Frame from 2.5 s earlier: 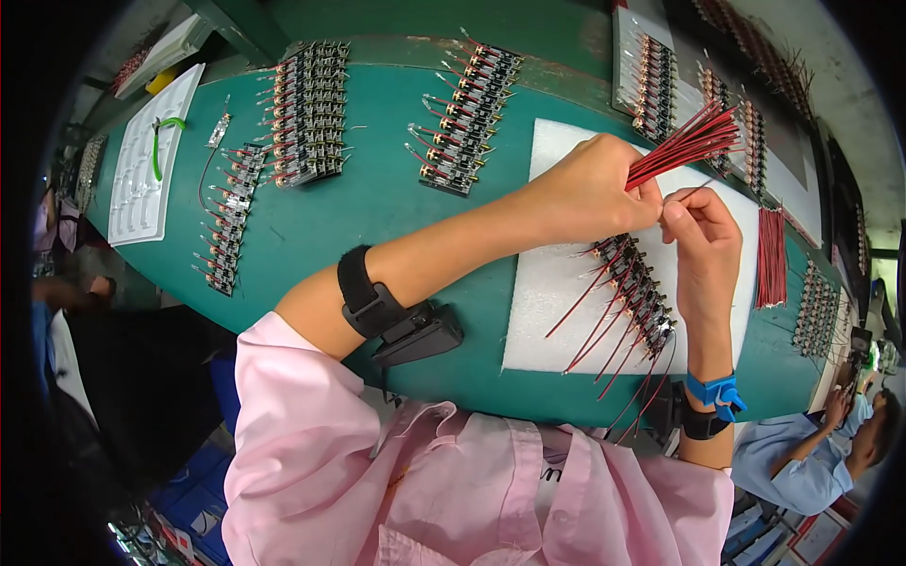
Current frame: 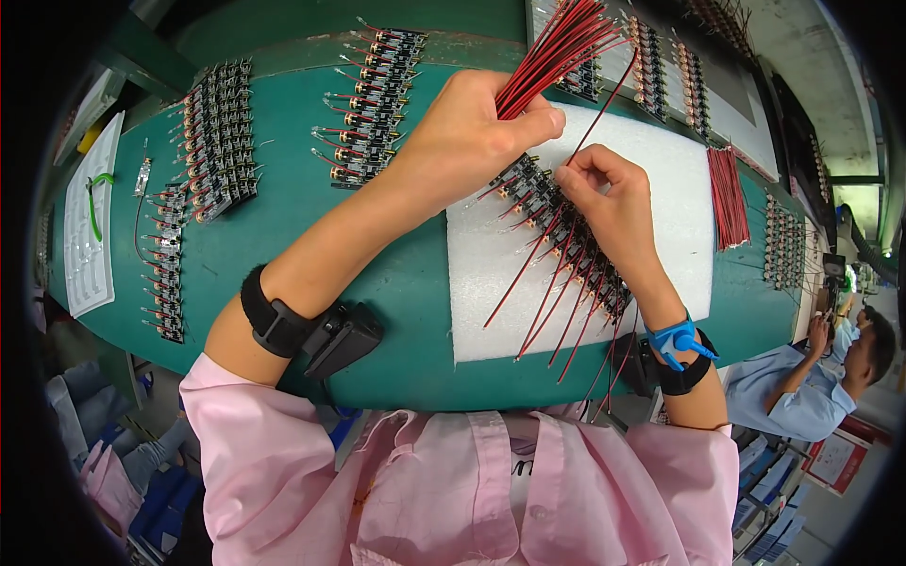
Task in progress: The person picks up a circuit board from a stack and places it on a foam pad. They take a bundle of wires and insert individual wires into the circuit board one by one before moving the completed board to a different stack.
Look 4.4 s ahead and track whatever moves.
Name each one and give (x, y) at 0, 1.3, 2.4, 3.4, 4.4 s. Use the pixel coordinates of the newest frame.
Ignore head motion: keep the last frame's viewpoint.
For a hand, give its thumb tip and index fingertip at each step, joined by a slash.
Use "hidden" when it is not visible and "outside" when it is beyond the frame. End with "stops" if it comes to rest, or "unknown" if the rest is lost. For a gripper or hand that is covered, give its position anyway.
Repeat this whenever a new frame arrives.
bundle of red wires: (541, 65) (539, 66) (514, 59) (565, 84) (518, 56)
single red wire: (603, 108) (584, 135) (499, 235) stops
single red wire: hidden hidden hidden (626, 68) (581, 82)
left hand: (565, 123)/(543, 139) (560, 122)/(533, 140) (551, 45)/(582, 78) (564, 142)/(548, 152) (531, 109)/(506, 118)
right hand: (562, 172)/(573, 183) (560, 179)/(566, 175) (548, 125)/(552, 134) (579, 129)/(584, 140) (547, 160)/(555, 165)

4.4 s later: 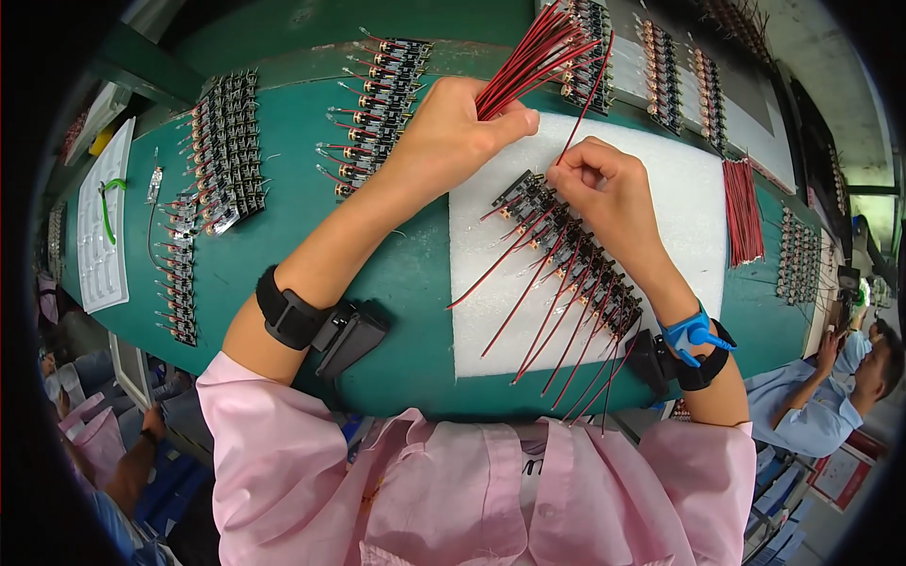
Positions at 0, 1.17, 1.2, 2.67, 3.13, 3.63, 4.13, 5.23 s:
bundle of red wires: (524, 68) (544, 160) (543, 165) (511, 167) (517, 168) (520, 169) hidden (497, 107)
left hand: (537, 125)/(512, 133) (522, 108)/(500, 134) (526, 120)/(501, 145) (512, 201)/(524, 191) stops

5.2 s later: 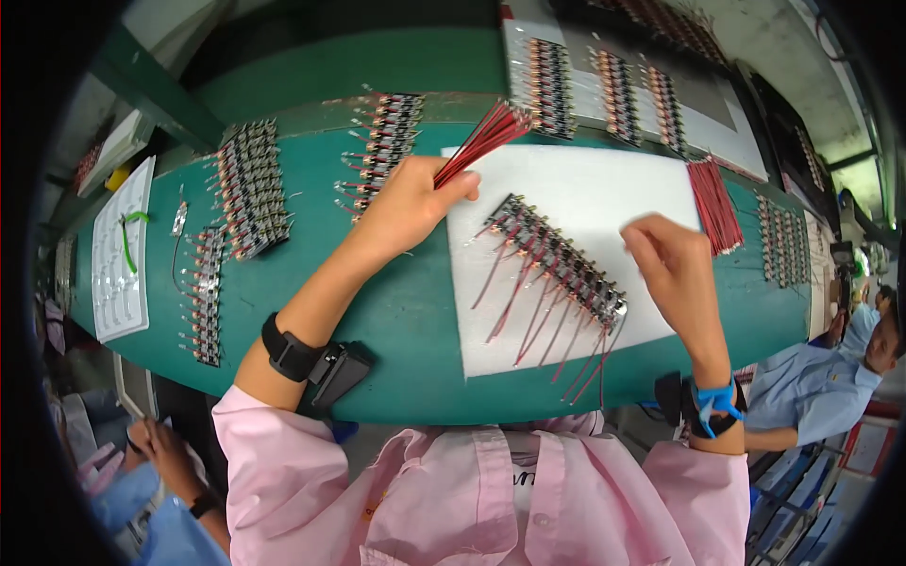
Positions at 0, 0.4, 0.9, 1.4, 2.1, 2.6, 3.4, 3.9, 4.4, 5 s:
bundle of red wires: (476, 146) (494, 173) (483, 168) (536, 178) (498, 166) (479, 189) (370, 178) (372, 114) (376, 110) (384, 95)
circuit board strip with long red wires: (558, 259) (556, 258) (563, 261) (626, 282) (785, 365) (783, 323) (791, 317) stops
circuit board strip with short leads: (388, 153) (388, 153) (388, 153) (388, 153) (388, 153) (388, 153) (388, 153) (375, 170) (376, 166) (404, 183)
left hand: (475, 174)/(457, 201) (485, 205)/(463, 205) (480, 211)/(465, 215) (541, 228)/(527, 231) (518, 214)/(504, 220) (499, 230)/(484, 235) (376, 208)/(358, 214) (360, 136)/(345, 125) (360, 138)/(344, 128) (370, 139)/(343, 134)
right hand: (628, 237)/(626, 235) (624, 326)/(612, 333) (621, 321)/(618, 327) (683, 351)/(679, 356) (780, 410)/(779, 411) (782, 365)/(780, 365) (780, 362)/(769, 370) (641, 361)/(640, 378) (663, 365)/(657, 380) (595, 399)/(595, 409)

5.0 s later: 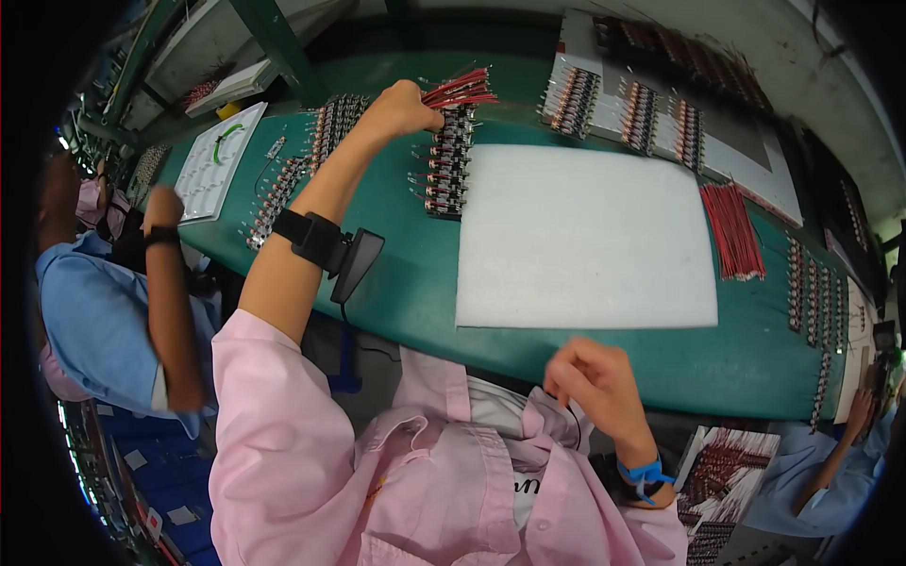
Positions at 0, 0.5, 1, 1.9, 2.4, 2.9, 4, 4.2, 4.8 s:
bundle of red wires: (450, 93) (469, 97) (503, 151) (480, 153) (479, 206) (466, 183) (488, 124) (507, 145) (491, 159)
circuit board strip with short leads: (450, 156) (473, 166) (524, 218) (524, 232) (551, 252) (539, 248) (548, 206) (553, 208) (534, 226)
white foam pad: (587, 236) (587, 236) (587, 236) (589, 247) (582, 254) (576, 259) (583, 224) stops
left hand: (434, 121)/(416, 116) (448, 135)/(435, 130) (494, 188)/(483, 189) (475, 176)/(455, 175) (473, 214)/(459, 215) (460, 194)/(437, 200) (487, 145)/(472, 155) (499, 158)/(482, 160) (472, 174)/(462, 177)
right hand: (559, 364)/(560, 380) (524, 332)/(542, 335) (545, 299)/(582, 294) (557, 315)/(585, 292) (635, 319)/(650, 280) (694, 322)/(714, 308) (656, 290)/(670, 275) (600, 282)/(614, 275) (581, 299)/(593, 296)

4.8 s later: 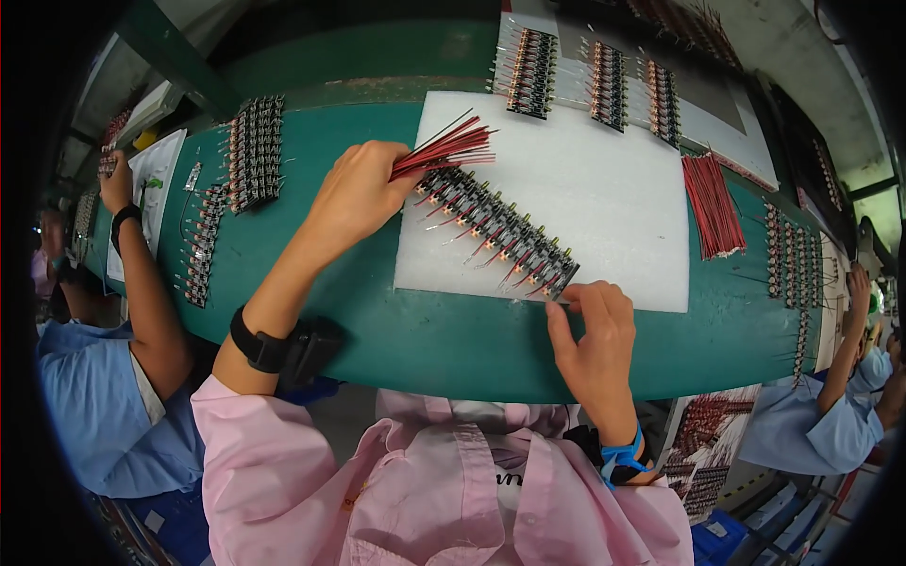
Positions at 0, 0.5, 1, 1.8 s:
bundle of red wires: (436, 151) (403, 121) (511, 170) (574, 179)
left hand: (415, 174)/(404, 177) (430, 146)/(446, 180) (538, 172)/(578, 202) (582, 207)/(568, 224)
right hand: (560, 304)/(574, 300) (587, 284)/(594, 281) (538, 234)/(534, 244) (618, 221)/(610, 230)

